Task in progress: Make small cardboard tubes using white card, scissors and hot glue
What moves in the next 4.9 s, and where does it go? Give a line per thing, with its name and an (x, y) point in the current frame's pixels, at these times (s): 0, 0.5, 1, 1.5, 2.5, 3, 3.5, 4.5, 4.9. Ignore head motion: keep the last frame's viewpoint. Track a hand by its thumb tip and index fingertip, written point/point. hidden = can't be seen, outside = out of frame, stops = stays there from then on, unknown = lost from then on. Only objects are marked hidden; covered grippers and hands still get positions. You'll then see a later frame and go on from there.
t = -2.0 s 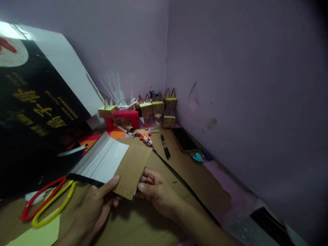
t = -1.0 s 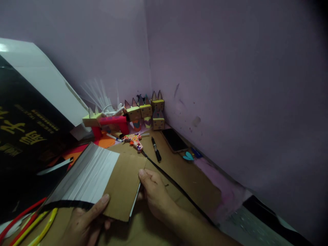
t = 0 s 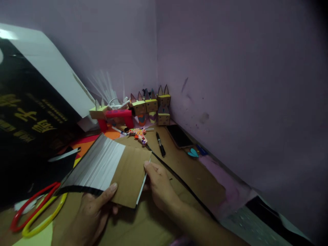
large white and brown cardboard sheet: (110, 169) (115, 172) (115, 172) (115, 172) (120, 169) (111, 180) (103, 164) (121, 167) (122, 167)
right hand: (143, 161)/(144, 175) (131, 176)/(129, 172) (132, 176)/(130, 171) (131, 176)/(130, 173) (135, 174)/(138, 166) (125, 183)/(118, 171) (124, 167)/(123, 154) (128, 165)/(130, 159) (128, 165)/(130, 160)

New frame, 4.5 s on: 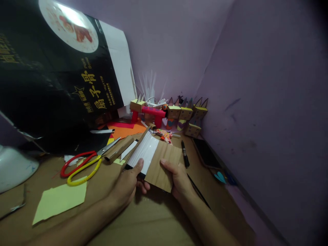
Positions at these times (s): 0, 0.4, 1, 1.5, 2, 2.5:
large white and brown cardboard sheet: (153, 159) (153, 160) (153, 159) (154, 156) (156, 152) (198, 138)
left hand: (144, 159)/(147, 168) (144, 159)/(145, 165) (145, 158)/(146, 165) (157, 171)/(152, 175) (157, 168)/(153, 174) (98, 156)/(100, 153)
right hand: (162, 160)/(160, 155) (163, 160)/(161, 156) (164, 160)/(163, 155) (164, 160)/(166, 154) (166, 161)/(167, 151) (196, 148)/(202, 142)

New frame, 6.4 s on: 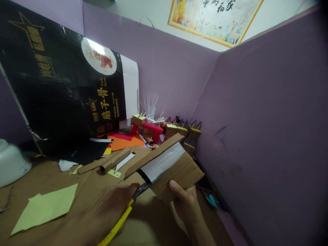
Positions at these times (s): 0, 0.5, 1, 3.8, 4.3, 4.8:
large white and brown cardboard sheet: (165, 166) (162, 166) (159, 167) (141, 183) (140, 177) (121, 161)
right hand: (173, 181)/(174, 163) (169, 183)/(171, 164) (166, 184)/(168, 168) (159, 199)/(159, 174) (159, 197)/(159, 171) (153, 192)/(153, 170)

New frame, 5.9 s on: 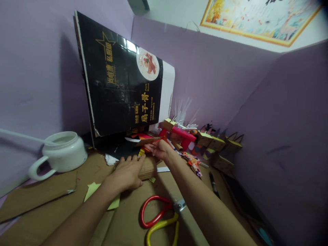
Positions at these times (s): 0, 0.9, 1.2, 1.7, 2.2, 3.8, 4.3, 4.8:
large white and brown cardboard sheet: (146, 167) (149, 147) stops
small white card piece with black edge: (150, 141) (202, 203) (229, 207) (186, 209) (188, 211) (190, 211) hidden hidden
scissors with red and yellow handles: (167, 215) (167, 215) (169, 208) (126, 175) stops
colorful patterned hot glue gun: (192, 162) (192, 162) (192, 162) (192, 162) (192, 162) (192, 162) (194, 159) (211, 159)
left hand: (141, 182)/(145, 155) (210, 217)/(200, 190) (181, 242)/(190, 213) (150, 200)/(161, 178) (180, 223)/(179, 233) (179, 220)/(185, 211) unknown

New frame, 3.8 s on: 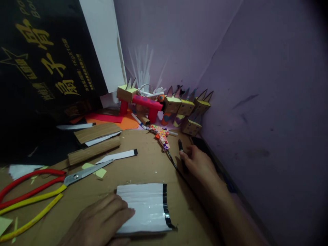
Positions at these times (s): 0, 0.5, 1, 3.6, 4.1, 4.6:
small white card piece with black edge: (143, 207) hidden hidden hidden hidden (139, 221)
colorful patterned hot glue gun: (160, 135) (160, 132) (174, 132) (149, 182) (152, 181) (158, 183)
right hand: (183, 152)/(187, 149) (160, 138)/(166, 143) (161, 148)/(165, 144) (148, 204)/(146, 202) (151, 206)/(151, 203) (156, 206)/(155, 204)

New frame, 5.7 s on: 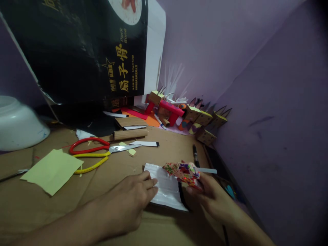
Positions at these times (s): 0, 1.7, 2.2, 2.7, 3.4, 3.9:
colorful patterned hot glue gun: (184, 173) (195, 176) (201, 178) (205, 180) (212, 172) (176, 135)
right hand: (187, 188)/(178, 176) (195, 189)/(190, 184) (201, 191)/(195, 185) (204, 193)/(197, 183) (209, 183)/(206, 174) (175, 135)/(177, 139)

